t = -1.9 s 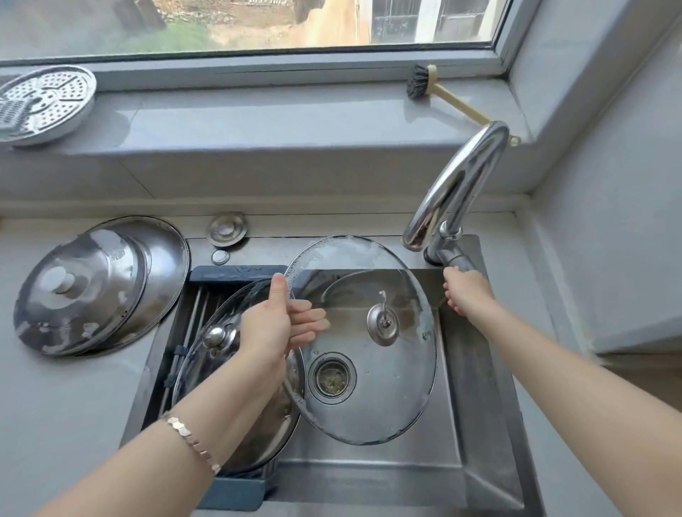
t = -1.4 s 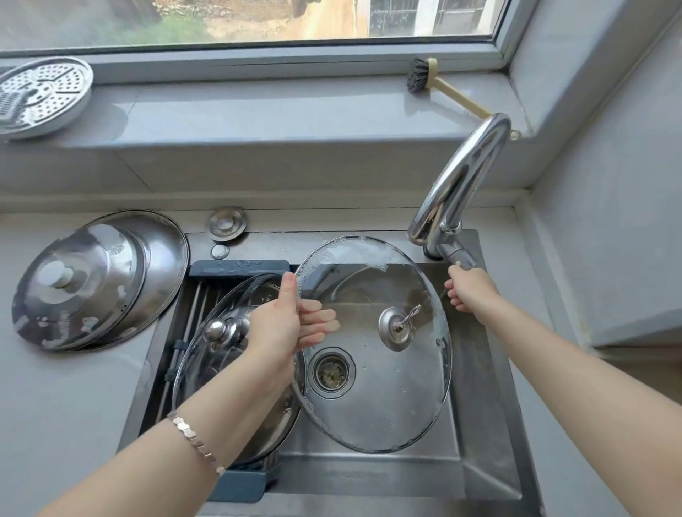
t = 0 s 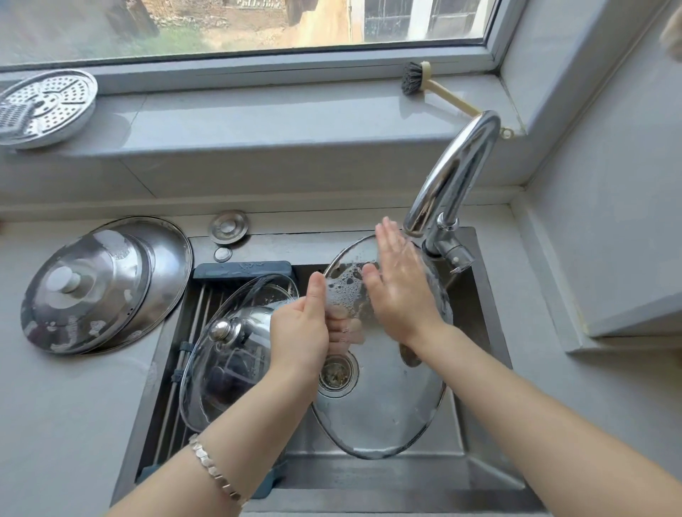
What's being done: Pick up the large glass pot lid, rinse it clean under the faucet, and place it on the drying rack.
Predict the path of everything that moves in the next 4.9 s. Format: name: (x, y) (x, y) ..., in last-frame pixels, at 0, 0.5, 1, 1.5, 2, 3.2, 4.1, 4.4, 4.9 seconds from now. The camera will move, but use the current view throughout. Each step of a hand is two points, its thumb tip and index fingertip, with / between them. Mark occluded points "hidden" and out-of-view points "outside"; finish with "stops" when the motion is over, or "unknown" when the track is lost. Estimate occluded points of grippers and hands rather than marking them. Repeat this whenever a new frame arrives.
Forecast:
large glass pot lid: (382, 346) (371, 305) (347, 300) (349, 308) (350, 309) (381, 351) (485, 361) (438, 364) (415, 355)
left hand: (321, 270)/(346, 311) (288, 258)/(318, 291) (250, 266)/(289, 290) (248, 278)/(293, 299) (243, 282)/(287, 303) (293, 291)/(321, 319) (358, 343)/(347, 366) (325, 319)/(362, 338) (313, 309)/(348, 324)
right hand: (360, 265)/(374, 220) (301, 347)/(302, 295) (364, 341)/(382, 294) (352, 327)/(393, 288) (392, 318)/(415, 274) (313, 383)/(300, 325) (517, 298)/(503, 290) (507, 332)/(506, 322) (327, 365)/(335, 302)

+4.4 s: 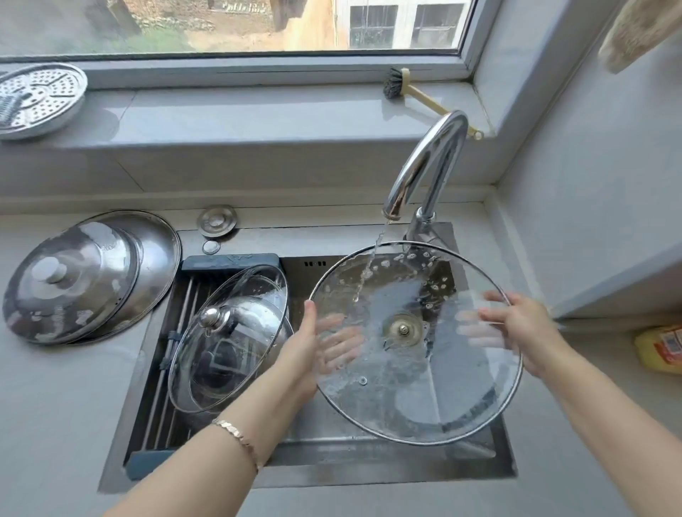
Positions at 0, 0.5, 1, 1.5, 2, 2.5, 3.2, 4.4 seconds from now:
large glass pot lid: (416, 341) (394, 330) (397, 353) (376, 334) (378, 278) (359, 236) (327, 260) (350, 342)
left hand: (312, 301)/(346, 320) (301, 290)/(333, 304) (305, 298)/(333, 318) (303, 283)/(329, 305) (293, 253)/(320, 268) (270, 231)/(299, 245) (244, 245)/(274, 263) (297, 287)/(309, 311)
right hand: (477, 311)/(476, 302) (314, 339)/(321, 285) (341, 291)/(360, 243) (353, 315)/(380, 270) (323, 290)/(333, 242) (330, 374)/(325, 318) (361, 332)/(379, 276) (428, 254)/(428, 285)

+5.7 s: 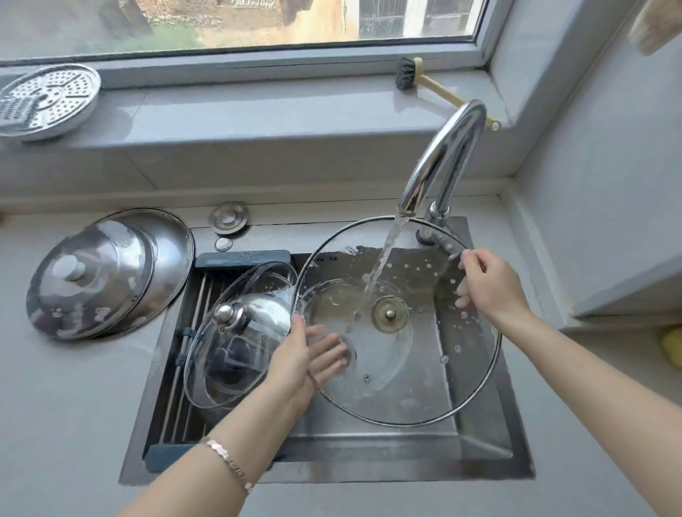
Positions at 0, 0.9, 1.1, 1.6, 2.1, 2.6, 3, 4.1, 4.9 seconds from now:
large glass pot lid: (394, 320) (386, 316) (429, 322) (444, 359) (348, 329) (350, 285) (426, 311) (388, 303) (339, 329)
left hand: (300, 315)/(330, 331) (346, 303)/(348, 298) (375, 267)/(379, 290) (326, 315)/(354, 338) (294, 244)/(309, 264) (250, 266)/(266, 283) (324, 296)/(338, 316) (404, 246)/(381, 264) (339, 252)/(319, 278)
right hand: (465, 254)/(458, 271) (375, 365)/(380, 344) (438, 303)/(434, 307) (515, 307)/(510, 309) (402, 336)/(409, 347) (426, 220)/(425, 249) (481, 233)/(488, 255) (435, 257)/(428, 251) (381, 328)/(377, 350)

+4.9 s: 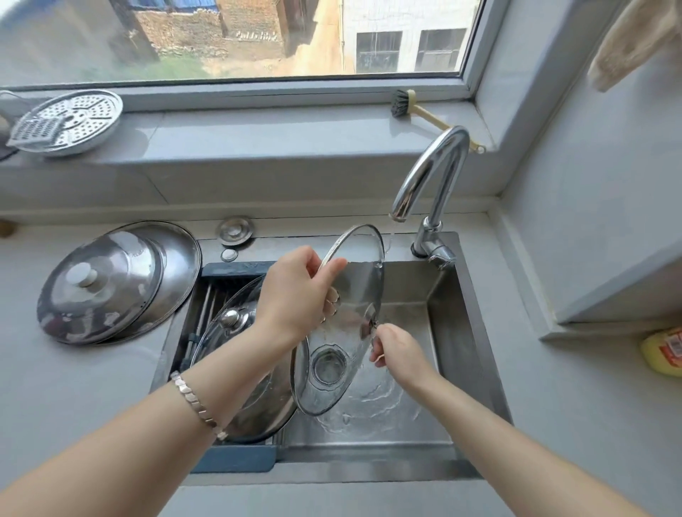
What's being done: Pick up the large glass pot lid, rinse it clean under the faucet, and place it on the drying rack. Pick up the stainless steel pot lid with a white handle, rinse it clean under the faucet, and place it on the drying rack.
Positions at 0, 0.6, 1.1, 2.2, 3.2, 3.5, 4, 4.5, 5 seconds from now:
large glass pot lid: (341, 325) (344, 302) (316, 324) (245, 333) (242, 329) stops
stainless steel pot lid with white knob: (99, 287) (99, 287) (99, 287) (99, 287) (105, 287) (147, 262) (341, 346) (394, 328) (368, 299)
left hand: (342, 254)/(324, 277) (232, 283)/(267, 312) (178, 342)/(189, 332) (191, 360)/(192, 363) (90, 276)/(95, 267) (132, 243)/(135, 224) (280, 258)/(261, 262) (343, 272)/(337, 289) (349, 258)/(339, 267)
right hand: (379, 329)/(375, 349) (385, 319)/(389, 334) (343, 321)/(336, 346) (205, 299)/(207, 307) (204, 274)/(214, 286) (203, 242)/(211, 256) (403, 306)/(375, 305) (458, 293)/(428, 306) (426, 249)/(423, 268)

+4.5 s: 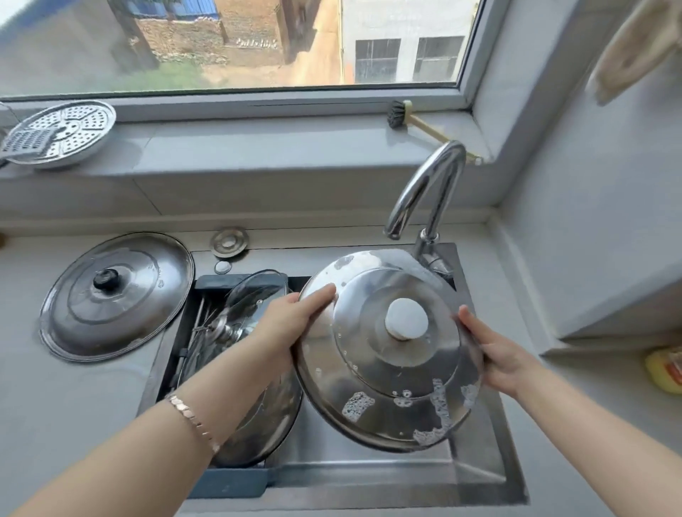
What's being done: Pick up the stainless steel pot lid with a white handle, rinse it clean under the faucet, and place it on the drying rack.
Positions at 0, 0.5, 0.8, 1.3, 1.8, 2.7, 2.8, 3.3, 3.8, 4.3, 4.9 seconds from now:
stainless steel pot lid with white knob: (390, 348) (364, 316) (366, 319) (360, 327) (361, 349) (365, 329) (365, 330) (367, 346) (363, 340) (363, 351) (370, 335)
left hand: (337, 290)/(332, 307) (344, 275)/(334, 284) (350, 278)/(337, 285) (343, 285)/(333, 289) (326, 269)/(327, 305) (325, 264)/(316, 297) (326, 264)/(318, 299) (323, 272)/(329, 309) (311, 272)/(319, 311) (322, 277)/(343, 317) (322, 271)/(334, 306)
right hand: (457, 314)/(426, 325) (424, 262)/(421, 282) (430, 274)/(431, 284) (432, 272)/(429, 289) (339, 282)/(342, 249) (439, 283)/(436, 289) (437, 283)/(433, 291) (357, 264)/(369, 241) (342, 270)/(353, 242) (339, 270)/(340, 252) (349, 253)/(348, 245)

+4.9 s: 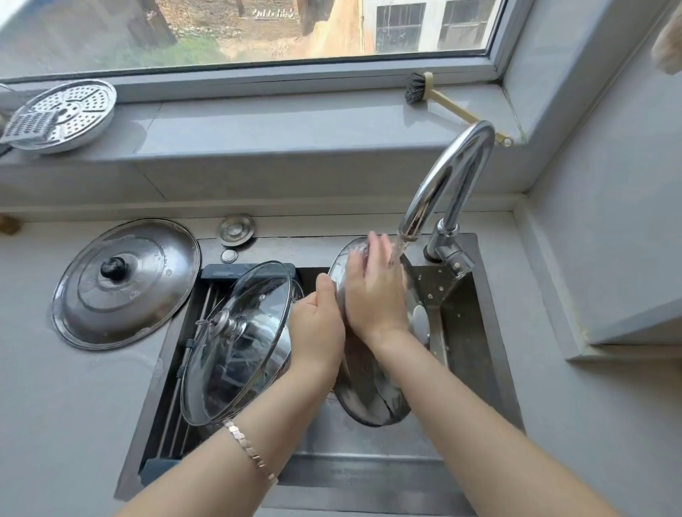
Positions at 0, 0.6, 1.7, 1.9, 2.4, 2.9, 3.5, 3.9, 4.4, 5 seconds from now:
stainless steel pot lid with white knob: (375, 341) (330, 271) (375, 323) (334, 309) (346, 331) (394, 380) (457, 390) (407, 372) (417, 356) (386, 346)
left hand: (323, 270)/(335, 310) (246, 252)/(280, 266) (300, 268)/(330, 289) (266, 263)/(287, 286) (274, 261)/(288, 285) (332, 308)/(354, 327) (367, 361)/(353, 377) (314, 329)/(334, 356) (318, 314)/(338, 348) (306, 296)/(303, 338)
right hand: (354, 250)/(355, 239) (341, 346)/(338, 298) (320, 323)/(307, 282) (365, 370)/(343, 359) (376, 269)/(372, 300) (399, 323)/(398, 325) (517, 349)/(492, 332) (422, 341)/(450, 301) (356, 355)/(361, 301) (402, 318)/(420, 284)

